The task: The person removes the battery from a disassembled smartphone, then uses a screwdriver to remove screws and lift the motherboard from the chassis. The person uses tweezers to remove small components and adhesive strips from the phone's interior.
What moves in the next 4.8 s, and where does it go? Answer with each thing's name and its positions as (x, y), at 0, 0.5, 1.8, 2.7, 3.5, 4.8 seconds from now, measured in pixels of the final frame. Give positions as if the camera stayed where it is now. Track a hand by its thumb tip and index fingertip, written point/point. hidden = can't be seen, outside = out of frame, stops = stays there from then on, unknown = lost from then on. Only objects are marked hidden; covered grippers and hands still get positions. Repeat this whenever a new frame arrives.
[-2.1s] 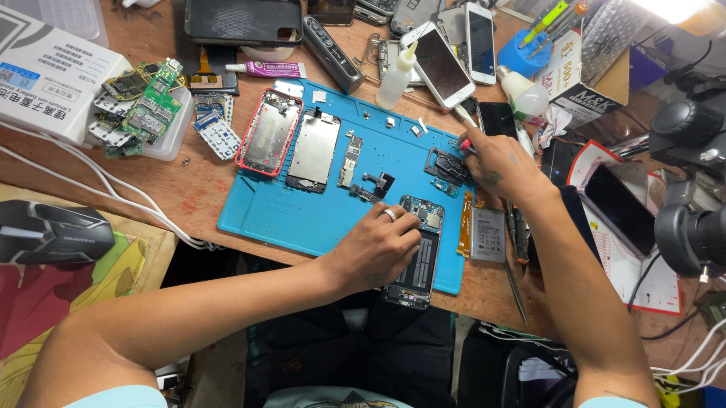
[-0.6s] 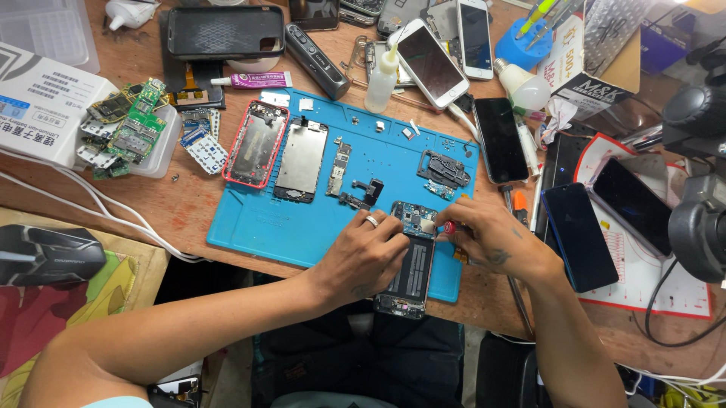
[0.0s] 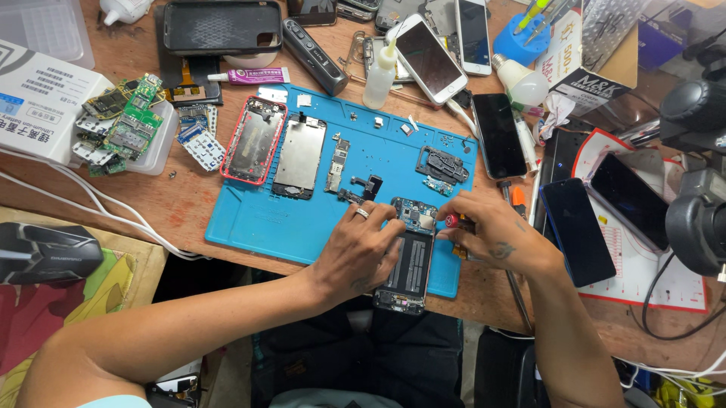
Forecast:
red-capped precision screwdriver: (451, 221) (448, 226) (446, 221) (448, 230) (482, 246) (493, 187)
right hand: (442, 239)/(441, 220) (445, 235)/(436, 223) (446, 228)/(445, 225) (442, 246)/(439, 232) (459, 272)/(465, 256) (479, 201)/(486, 186)

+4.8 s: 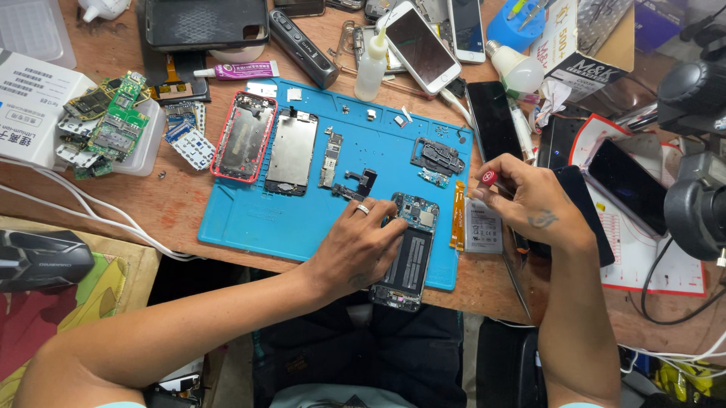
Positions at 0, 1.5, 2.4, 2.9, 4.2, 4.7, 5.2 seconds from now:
red-capped precision screwdriver: (489, 179) (486, 178) (491, 178) (456, 200) (424, 203) stops
right hand: (475, 193)/(482, 178) (474, 187)/(474, 172) (478, 187)/(477, 173) (435, 208)/(441, 197) (404, 234)/(410, 198) stops

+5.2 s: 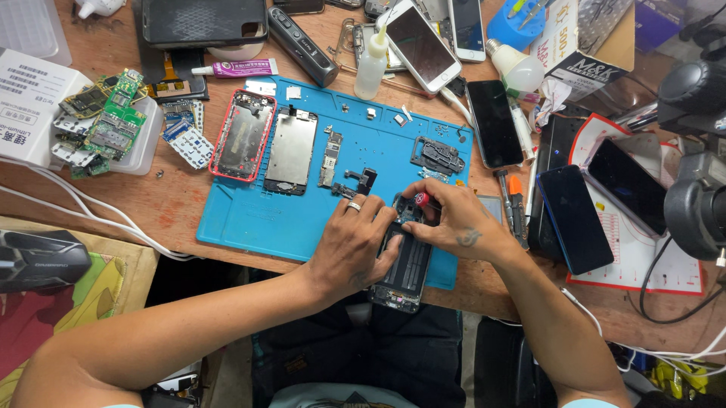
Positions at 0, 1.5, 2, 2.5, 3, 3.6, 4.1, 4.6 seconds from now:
red-capped precision screwdriver: (422, 201) (419, 229) (415, 233) (414, 234) (413, 233) (409, 234) (426, 221) (427, 223)
left hand: (395, 241)/(390, 217) (393, 239)/(384, 218) (393, 240)/(383, 218) (394, 239)/(383, 217) (392, 238)/(383, 215) (393, 239)/(383, 215) (394, 233)/(382, 215) (387, 225)/(378, 222)
right hand: (406, 230)/(405, 198) (396, 222)/(400, 214) (396, 224)/(402, 218) (396, 225)/(401, 220) (396, 224)/(400, 219) (397, 223)/(398, 213) (405, 214)/(407, 204) (405, 216)/(401, 203)

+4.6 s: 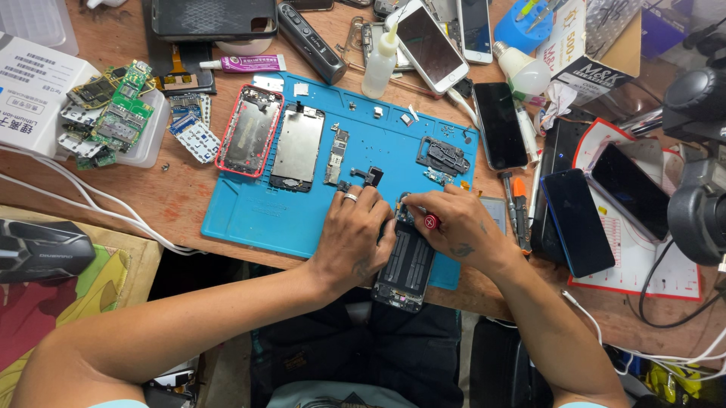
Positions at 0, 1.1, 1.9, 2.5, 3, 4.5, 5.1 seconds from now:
red-capped precision screwdriver: (431, 222) (438, 218) (441, 219) (435, 227) (436, 229) (451, 226) (454, 228)
left hand: (391, 224)/(383, 220) (390, 222)/(388, 202) (389, 222)/(387, 202) (396, 226)/(407, 212) (396, 224)/(409, 201) (396, 223)/(405, 206) (398, 221)/(399, 207)
right hand: (409, 215)/(405, 202) (415, 214)/(412, 200) (415, 214)/(414, 200) (408, 226)/(410, 213) (406, 230)/(410, 214) (422, 227)/(422, 215) (424, 227)/(425, 217)

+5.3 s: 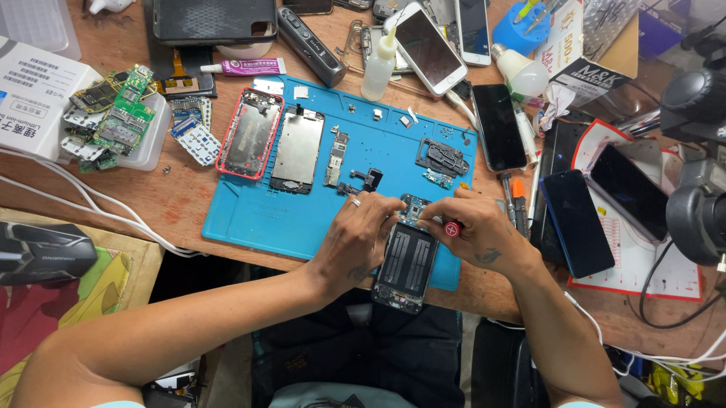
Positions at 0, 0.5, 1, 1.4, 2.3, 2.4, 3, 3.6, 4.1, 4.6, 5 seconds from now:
red-capped precision screwdriver: (453, 229) (450, 229) (512, 172) (489, 162) (482, 200) (471, 208) (453, 212) (453, 204) (462, 210) stops
left hand: (395, 219)/(398, 207) (388, 222)/(392, 215) (395, 220)/(397, 208) (392, 221)/(397, 207) (399, 231)/(398, 211) (401, 233)/(398, 210) (402, 235)/(398, 211) (402, 233)/(399, 206) (402, 227)/(403, 201) (403, 230)/(402, 215) (398, 222)/(399, 212)
right hand: (424, 229)/(425, 219) (424, 230)/(424, 220) (489, 160)/(493, 153) (477, 152)/(481, 148) (453, 202)/(456, 189) (441, 216)/(441, 194) (425, 232)/(429, 201) (425, 207)/(431, 201) (430, 214)/(435, 208) stops

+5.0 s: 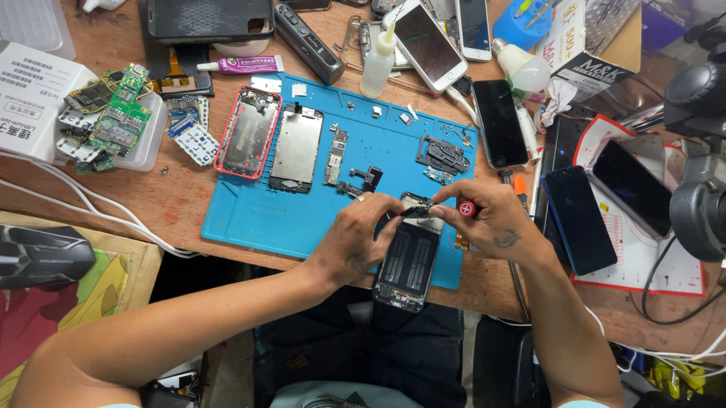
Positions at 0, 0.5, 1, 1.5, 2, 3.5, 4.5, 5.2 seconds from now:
red-capped precision screwdriver: (467, 209) (481, 202) (465, 203) (463, 199) (459, 200) (510, 198) (516, 218) (516, 218)
blue phone motherboard: (417, 211) (423, 204) (419, 214) (416, 219) (370, 233) (343, 232) stops
metal tweezers: (518, 290) (518, 290) (518, 290) (518, 290) (518, 290) (518, 290) (514, 282) (532, 254)
left hand: (399, 221)/(400, 211) (397, 216)/(398, 204) (393, 216)/(405, 198) (394, 218)/(408, 200) (345, 228)/(360, 210) (381, 308)/(376, 275) (378, 302)/(376, 278) (392, 288)/(395, 267)
right hand: (434, 214)/(436, 204) (453, 203)/(453, 192) (445, 212)/(443, 197) (445, 202)/(444, 193) (443, 203)/(443, 194) (500, 202)/(510, 183) (520, 306)/(526, 290) (517, 260)/(516, 238)

